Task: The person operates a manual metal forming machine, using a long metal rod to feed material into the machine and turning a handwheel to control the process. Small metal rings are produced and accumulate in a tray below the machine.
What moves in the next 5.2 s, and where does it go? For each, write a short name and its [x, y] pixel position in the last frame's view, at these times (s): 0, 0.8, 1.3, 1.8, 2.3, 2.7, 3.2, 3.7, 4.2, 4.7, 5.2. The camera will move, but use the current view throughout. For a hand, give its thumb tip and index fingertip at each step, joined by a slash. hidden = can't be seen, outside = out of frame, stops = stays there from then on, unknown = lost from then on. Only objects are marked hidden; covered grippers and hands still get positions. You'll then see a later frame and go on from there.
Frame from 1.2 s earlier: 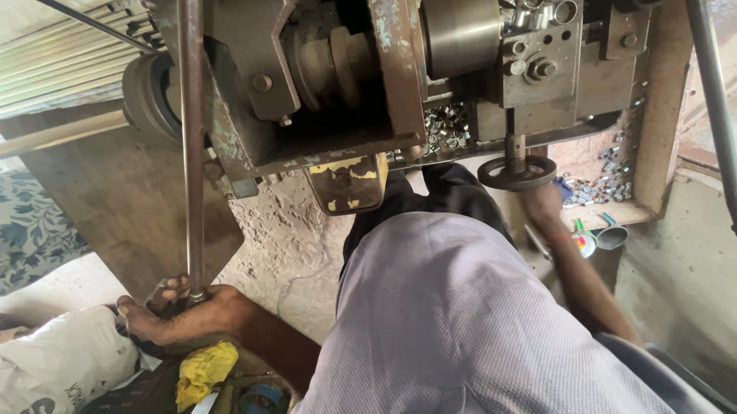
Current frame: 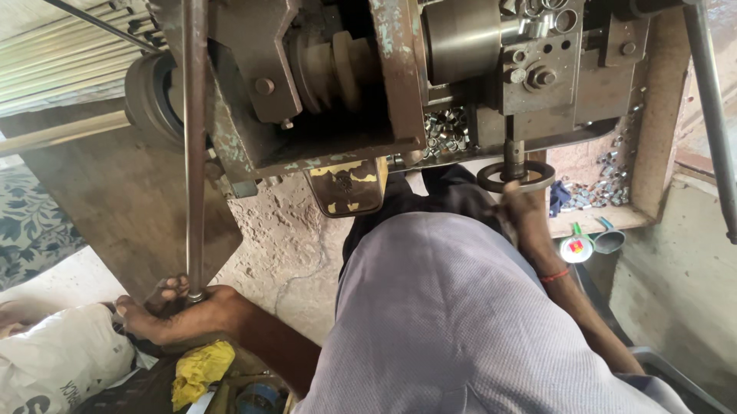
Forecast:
left hand: [124, 309]/[124, 296] [125, 309]/[127, 292] [168, 300]/[114, 301] [120, 317]/[116, 294] [123, 312]/[122, 294] [123, 309]/[120, 294] [150, 307]/[122, 303] [140, 316]/[132, 304] [124, 312]/[122, 295] stops
right hand: [513, 184]/[500, 196] [524, 181]/[515, 187] [511, 200]/[504, 208] [481, 194]/[479, 186] [514, 180]/[505, 193] [578, 163]/[535, 181] [471, 180]/[477, 177] [484, 185]/[481, 178] [525, 193]/[520, 185] [563, 168]/[529, 168] [575, 163]/[533, 187]

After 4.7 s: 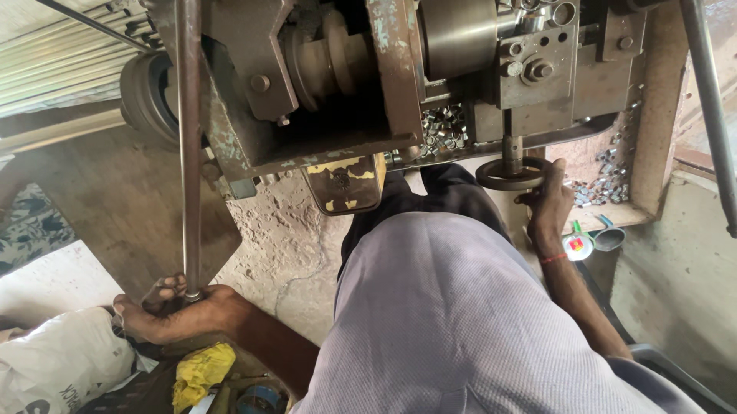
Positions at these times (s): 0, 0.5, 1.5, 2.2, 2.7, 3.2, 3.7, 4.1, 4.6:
left hand: [121, 309]/[120, 294] [127, 311]/[120, 293] [130, 314]/[131, 293] [120, 309]/[126, 296] [120, 310]/[126, 295] [123, 307]/[127, 294] [133, 321]/[130, 294] [119, 311]/[122, 297] [120, 311]/[122, 295]
right hand: [562, 164]/[528, 165] [575, 160]/[533, 184] [509, 177]/[508, 172] [527, 176]/[510, 197] [578, 163]/[540, 193] [478, 177]/[482, 175] [495, 179]/[478, 175] [505, 202]/[511, 182] [543, 174]/[522, 175]

